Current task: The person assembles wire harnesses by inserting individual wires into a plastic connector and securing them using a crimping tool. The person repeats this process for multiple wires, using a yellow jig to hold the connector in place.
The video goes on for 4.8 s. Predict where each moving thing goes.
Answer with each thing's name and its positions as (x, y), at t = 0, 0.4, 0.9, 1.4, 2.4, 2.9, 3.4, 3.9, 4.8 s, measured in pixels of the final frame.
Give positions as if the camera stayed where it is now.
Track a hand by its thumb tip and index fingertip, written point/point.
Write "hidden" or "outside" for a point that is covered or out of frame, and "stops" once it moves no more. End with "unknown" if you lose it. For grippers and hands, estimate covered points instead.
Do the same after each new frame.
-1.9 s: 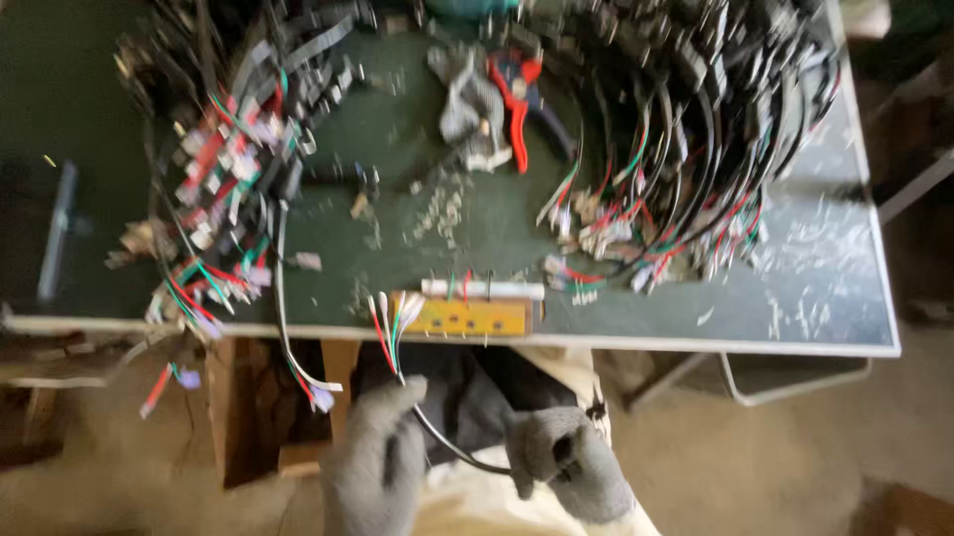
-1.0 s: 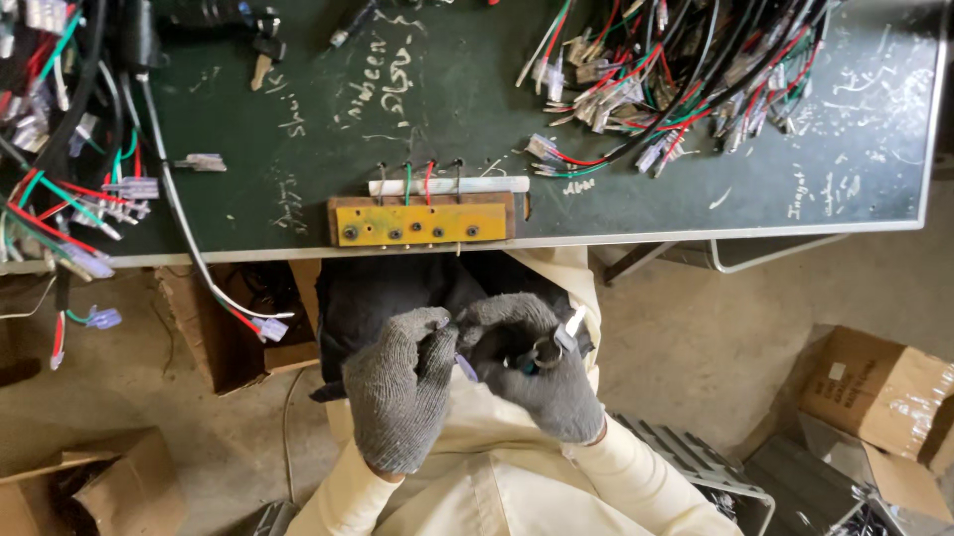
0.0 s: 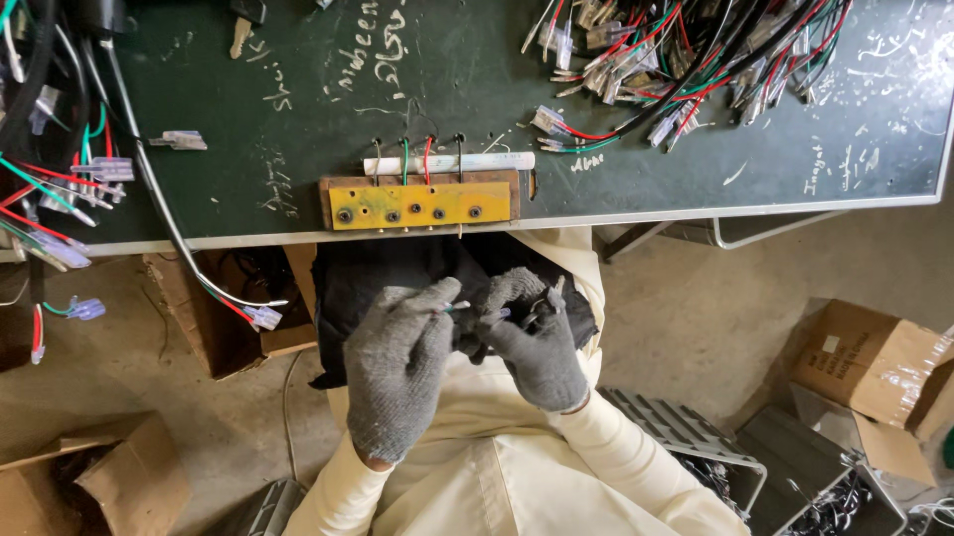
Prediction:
ignition switch wire harness: (477, 328) (475, 325) (474, 331) (473, 327) (473, 320) (471, 313) (463, 297) (470, 280) (468, 249)
keys on a ring: (552, 302) (541, 317) (543, 309) (544, 303) (542, 300) (541, 293) (531, 261) (529, 234) (530, 227)
left hand: (438, 318)/(447, 289) (454, 326)/(462, 295) (455, 326)/(450, 320) (448, 314)/(441, 311) (445, 307)/(441, 305) (444, 302)/(440, 298) (429, 280)/(429, 265) (427, 275)/(425, 271) (411, 234)/(402, 242)
right hand: (480, 326)/(486, 316) (469, 319)/(469, 304) (470, 328)/(478, 315) (472, 317)/(479, 300) (465, 313)/(467, 300) (464, 298)/(466, 290) (482, 276)/(476, 268) (476, 237)/(464, 244) (475, 234)/(475, 226)

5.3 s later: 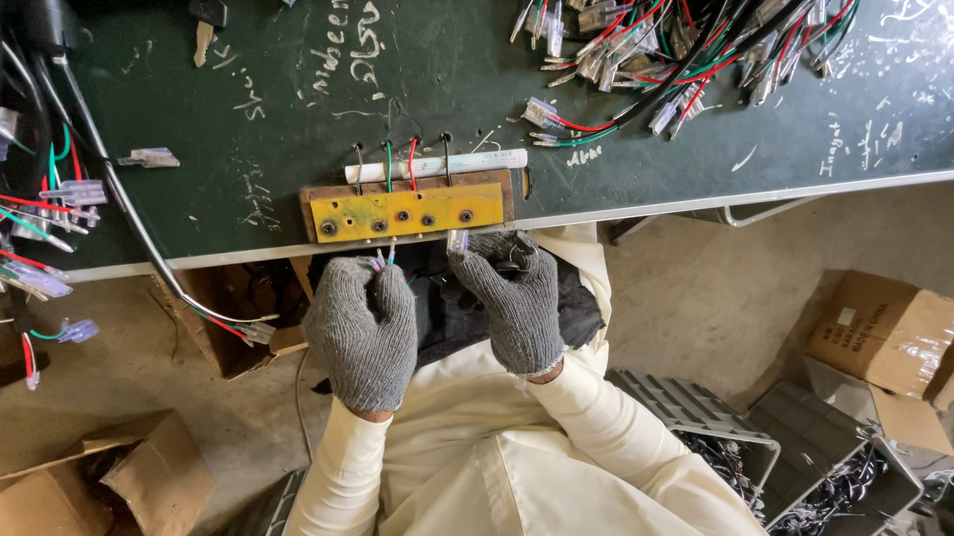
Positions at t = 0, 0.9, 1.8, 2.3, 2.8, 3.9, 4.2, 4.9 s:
ignition switch wire harness: (455, 275) (444, 276) (452, 265) (460, 273) (459, 281) (437, 280) (436, 306) (446, 279)
keys on a ring: (519, 247) (517, 246) (523, 243) (540, 261) (485, 329) (462, 347) (265, 357) hidden
left hand: (392, 263)/(379, 278) (372, 254)/(363, 267) (431, 254)/(414, 269) (445, 231)/(423, 243) (513, 341)/(468, 351) (464, 342)/(438, 331) (302, 340)/(284, 323) (455, 364)/(435, 371)
right hand: (460, 256)/(460, 245) (459, 256)/(458, 244) (460, 256)/(460, 243) (484, 263)/(478, 253) (459, 363)/(461, 346) (431, 370)/(434, 354) (431, 363)/(416, 350) (453, 357)/(455, 338)

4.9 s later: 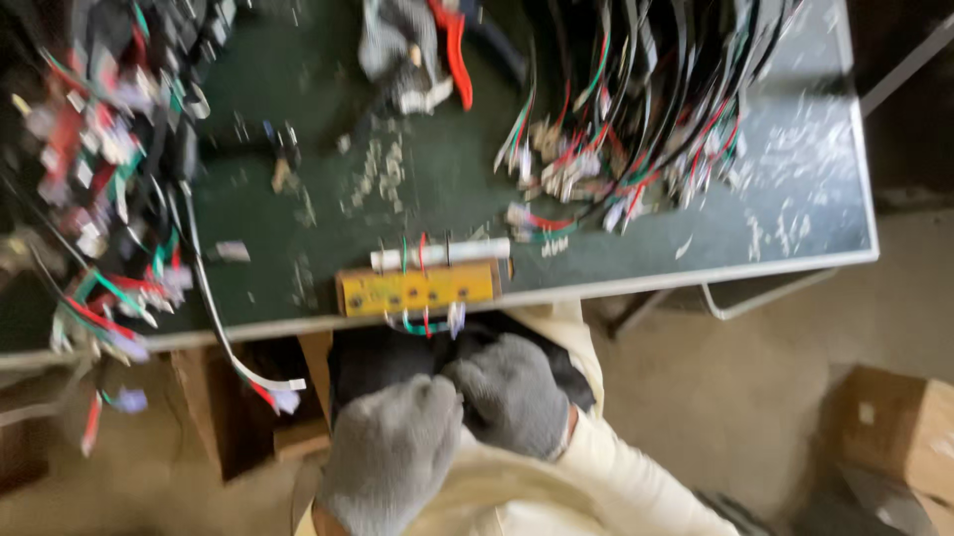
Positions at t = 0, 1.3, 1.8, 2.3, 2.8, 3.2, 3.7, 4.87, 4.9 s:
ignition switch wire harness: hidden hidden hidden (459, 390) (408, 434) (420, 452) (425, 420) (445, 410) (445, 411)
keys on a ring: hidden hidden hidden (638, 331) (552, 420) (553, 474) (527, 433) (521, 375) (519, 375)
left hand: (454, 412)/(439, 418) (435, 232)/(427, 181) (164, 139)/(114, 158) (439, 365)/(442, 353) (359, 392)/(346, 387) (380, 366)/(363, 354) (402, 379)/(394, 368) (420, 400)/(407, 393) (420, 400)/(407, 393)
right hand: (453, 407)/(454, 387) (586, 280)/(621, 232) (575, 276)/(588, 251) (641, 345)/(587, 366) (523, 469)/(509, 489) outside (448, 452)/(440, 443) (458, 409)/(460, 393) (458, 408)/(461, 390)

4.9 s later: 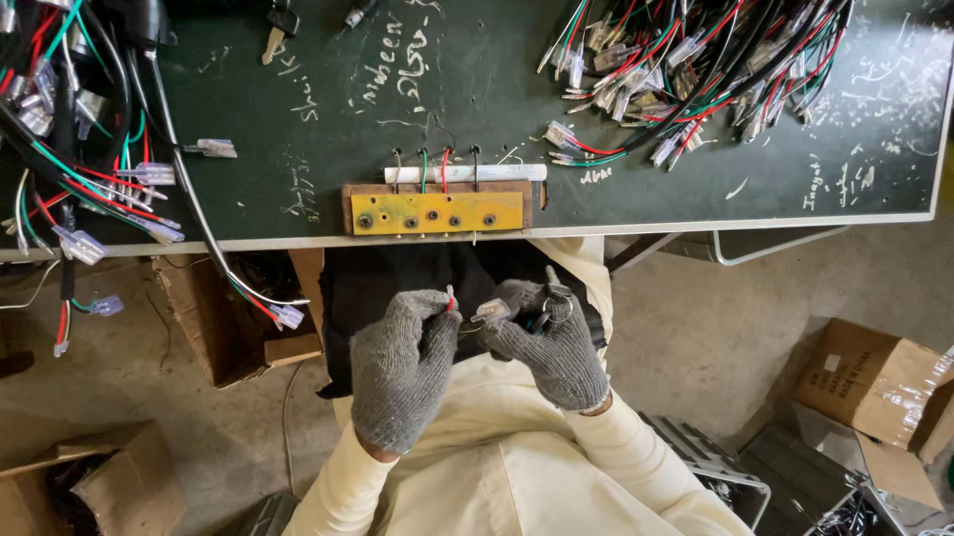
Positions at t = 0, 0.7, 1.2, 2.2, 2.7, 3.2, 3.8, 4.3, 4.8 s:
ignition switch wire harness: (477, 326) (498, 339) (474, 343) (488, 321) (491, 320) (489, 327) stops
left hand: (455, 312)/(441, 304) (473, 336)/(474, 313) (436, 306)/(441, 304) (457, 311)/(452, 303) (473, 316)/(470, 306) (466, 322)/(463, 311) (476, 323)/(472, 314) (475, 328)/(475, 316) (466, 329)/(464, 321)
right hand: (489, 325)/(491, 307) (514, 300)/(503, 291) (508, 326)/(505, 316) (469, 343)/(478, 293) (480, 318)/(479, 306) (478, 323)/(482, 312) (479, 319)/(480, 304) (490, 319)/(497, 312) (478, 321)/(480, 314)

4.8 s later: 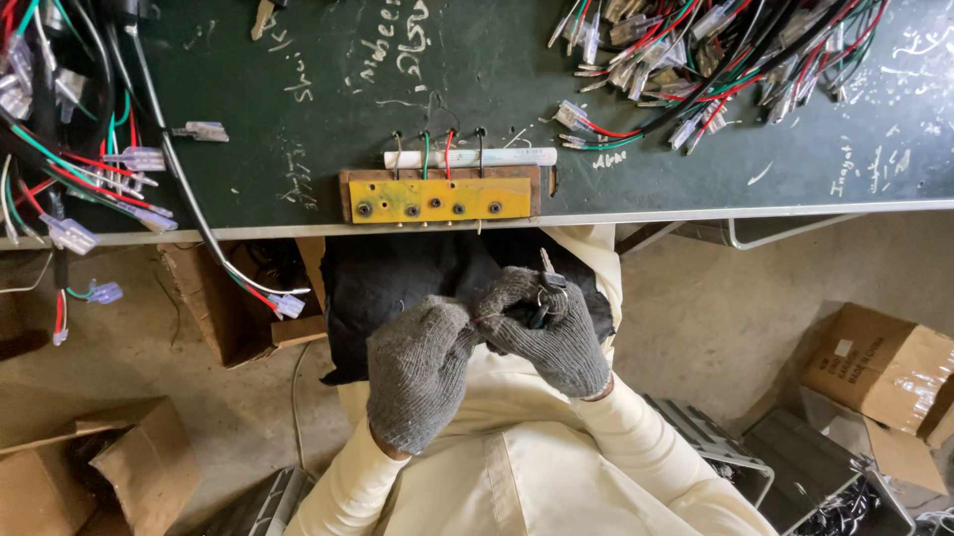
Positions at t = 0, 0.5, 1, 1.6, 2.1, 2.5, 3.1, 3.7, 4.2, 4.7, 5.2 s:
ignition switch wire harness: (489, 331) (494, 327) (490, 328) (488, 313) (485, 300) (490, 297) (482, 282) (458, 256) stops
keys on a ring: (552, 283) (557, 281) (559, 280) (559, 268) (551, 259) (549, 257) (537, 241) (533, 234) stops
left hand: (469, 328)/(467, 319) (475, 324)/(471, 317) (466, 322)/(462, 317) (456, 296)/(461, 291) (460, 295)/(453, 288) (462, 297)/(460, 296) (449, 289)/(451, 291) (400, 241)/(387, 254) (402, 231)/(388, 237) (428, 249)/(413, 247) (429, 227)/(418, 238)
right hand: (481, 318)/(484, 310) (484, 315)/(486, 309) (484, 316)/(483, 305) (518, 286)/(498, 271) (493, 272)/(481, 270) (492, 259)/(478, 264) (479, 244)/(464, 248) (477, 228)/(467, 239) stops

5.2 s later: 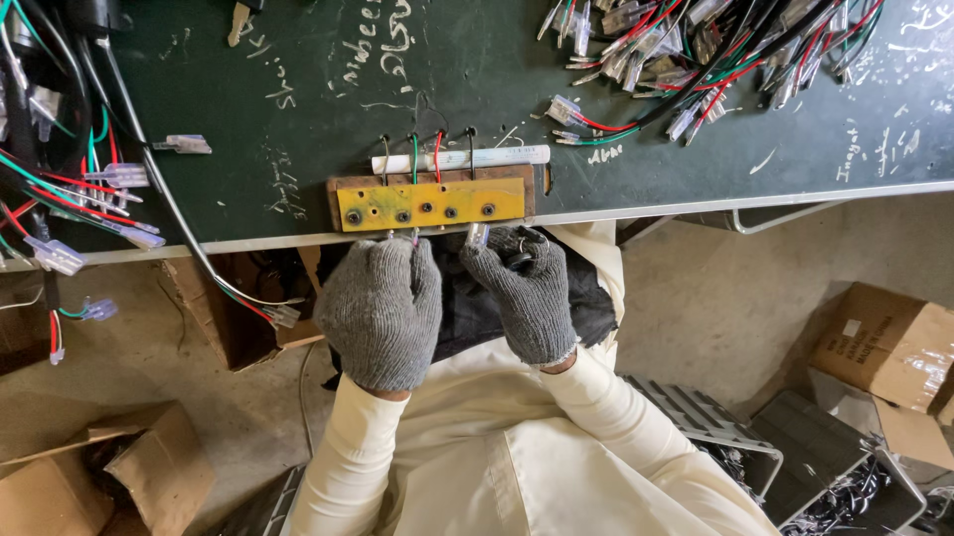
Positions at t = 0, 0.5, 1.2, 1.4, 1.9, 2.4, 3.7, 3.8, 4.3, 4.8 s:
keys on a ring: (528, 241) (529, 242) (532, 242) (538, 244) (541, 242) (528, 291) (452, 357) (437, 358) (250, 410) (460, 335)
left hand: (423, 239)/(412, 252) (446, 261)/(433, 260) (452, 240)/(434, 258) (455, 231)/(439, 246) (404, 233)/(394, 244) (492, 337)/(451, 306) (461, 339)/(440, 323) (443, 344)/(422, 327) (306, 342)/(322, 334) (457, 347)/(448, 323)
right hand: (472, 240)/(463, 246) (471, 244)/(465, 243) (473, 248)/(468, 237) (480, 254)/(473, 241) (481, 250)/(475, 242) (467, 310)/(461, 274) (446, 351)/(459, 334) (444, 351)/(459, 333) (434, 322)/(429, 308) (461, 329)/(457, 304)

